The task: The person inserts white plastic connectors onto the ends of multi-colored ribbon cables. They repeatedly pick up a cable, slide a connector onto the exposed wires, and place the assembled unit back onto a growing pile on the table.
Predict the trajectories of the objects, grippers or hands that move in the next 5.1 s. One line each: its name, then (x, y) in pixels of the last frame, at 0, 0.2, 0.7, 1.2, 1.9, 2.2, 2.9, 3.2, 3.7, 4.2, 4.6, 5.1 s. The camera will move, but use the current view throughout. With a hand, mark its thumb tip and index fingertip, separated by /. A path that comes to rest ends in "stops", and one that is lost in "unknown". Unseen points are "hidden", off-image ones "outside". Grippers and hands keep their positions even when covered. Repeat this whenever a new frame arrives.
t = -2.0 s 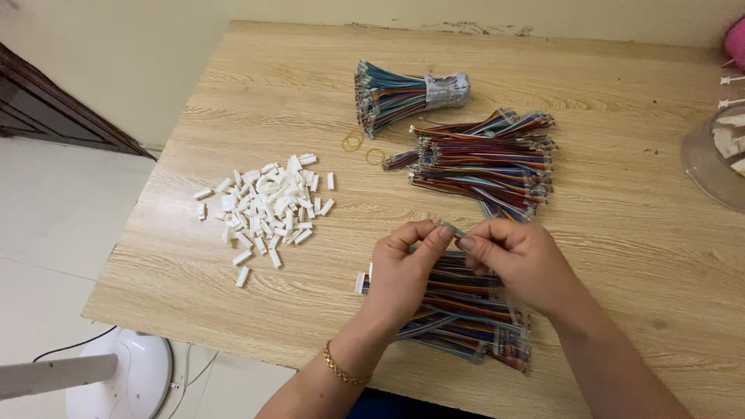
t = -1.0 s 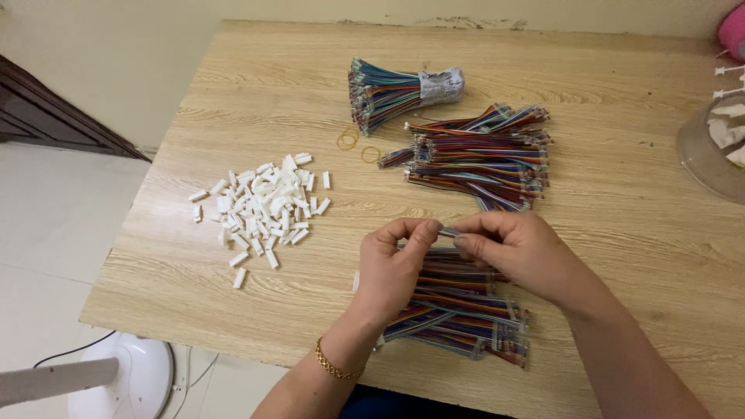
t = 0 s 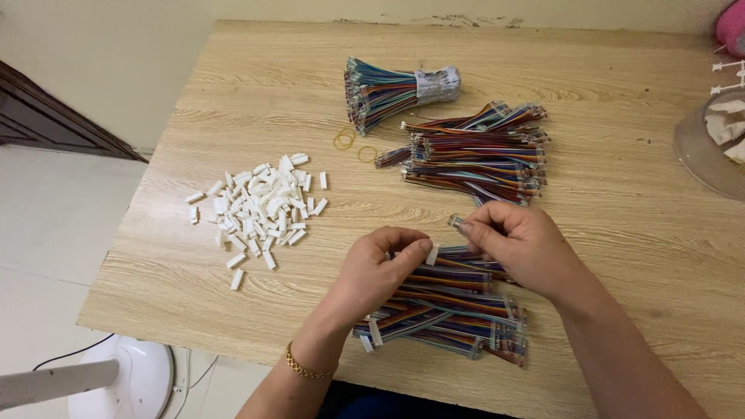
multi-colored ribbon cable: (463, 226) (461, 227) (446, 236) (445, 244) (448, 245) (448, 244) (448, 245) (448, 247) (448, 245) (449, 250) (442, 251) (433, 248)
left hand: (425, 245)/(426, 243) (431, 248)/(433, 247) (423, 226)/(433, 238) (421, 227)/(429, 240) (424, 224)/(432, 243) (423, 226)/(431, 244) (423, 227)/(432, 240) (425, 228)/(436, 242) (431, 233)/(440, 241) (437, 243)/(444, 248) (429, 244)/(438, 250) (423, 242)/(432, 246)
right hand: (466, 225)/(468, 235) (463, 226)/(461, 238) (449, 239)/(452, 242) (450, 246)/(456, 249) (452, 248)/(458, 249) (452, 245)/(458, 248) (450, 244)/(456, 254) (451, 245)/(456, 252) (453, 246)/(458, 253) (453, 253)/(458, 250) (442, 257)/(454, 259) (437, 250)/(442, 252)

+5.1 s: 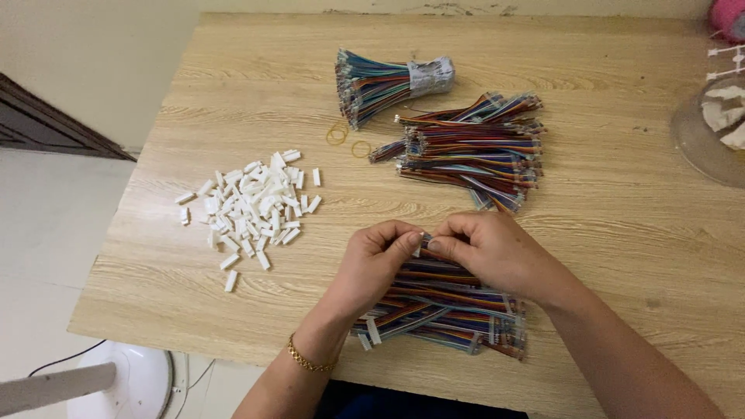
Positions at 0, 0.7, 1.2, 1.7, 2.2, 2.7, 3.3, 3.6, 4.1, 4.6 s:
multi-colored ribbon cable: (428, 242) (454, 247) stops
white plastic connector: (418, 248) (386, 250) stops
multi-colored ribbon cable: hidden (489, 187) (483, 183) (505, 157) (422, 202) (415, 205) (413, 209) (413, 194) stops
left hand: (418, 237)/(427, 240) (385, 236)/(382, 230) (422, 230)/(417, 213) (428, 222)/(423, 210) (461, 209)/(467, 198) (456, 206)/(469, 206) (449, 204)/(458, 212) (454, 211)/(462, 221) (457, 212)/(466, 219) (441, 207)/(446, 214)
right hand: (432, 245)/(437, 246) (499, 211)/(516, 187) (489, 199)/(498, 177) (535, 161)/(541, 159) (484, 203)/(473, 201) (481, 205)/(468, 216) (472, 209)/(464, 207) (479, 203)/(467, 207) (477, 208)/(470, 208) (475, 212)/(470, 212)

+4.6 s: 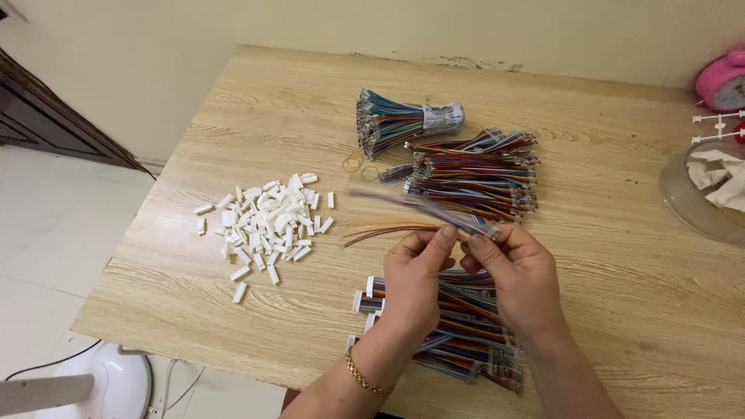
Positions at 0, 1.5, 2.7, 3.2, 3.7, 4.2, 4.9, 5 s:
multi-colored ribbon cable: (421, 214) (454, 232) (441, 230) (438, 239) (442, 245) (439, 246) (424, 236) (425, 237)
left hand: (448, 231)/(452, 239) (382, 213)/(385, 223) (430, 225)/(433, 231) (414, 223)/(431, 235) (428, 237)/(435, 243) (413, 235)/(419, 243) (413, 232)/(421, 236) (414, 234)/(423, 236)
right hand: (479, 238)/(475, 238) (515, 253)/(511, 253) (443, 233)/(435, 231) (446, 241)/(444, 247) (448, 247)/(453, 255) (440, 242)/(434, 228) (429, 240)/(426, 240) (430, 240)/(427, 243)

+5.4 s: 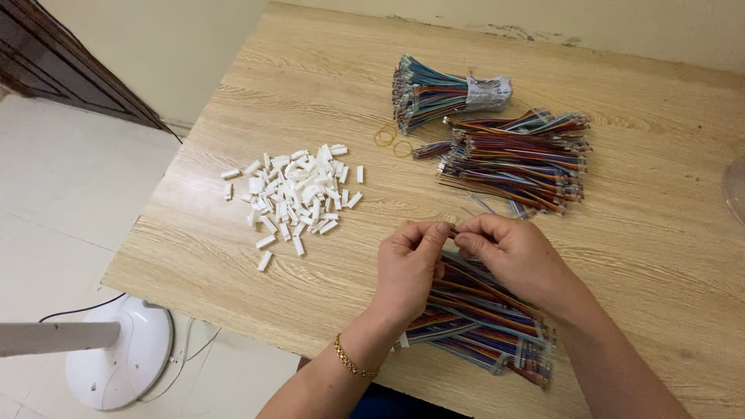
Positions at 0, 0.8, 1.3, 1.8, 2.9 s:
multi-colored ribbon cable: (455, 234) (453, 242) (463, 239) (463, 243) (468, 255)
white plastic connector: hidden hidden hidden (431, 216) (455, 239)
left hand: (445, 227)/(450, 235) (442, 237)/(443, 235) (368, 206)/(363, 207) (426, 222)/(429, 220) (448, 241)/(458, 231)
right hand: (463, 238)/(459, 238) (456, 246)/(459, 250) (468, 243)/(467, 249) (467, 246)/(465, 251) (472, 262)/(479, 269)

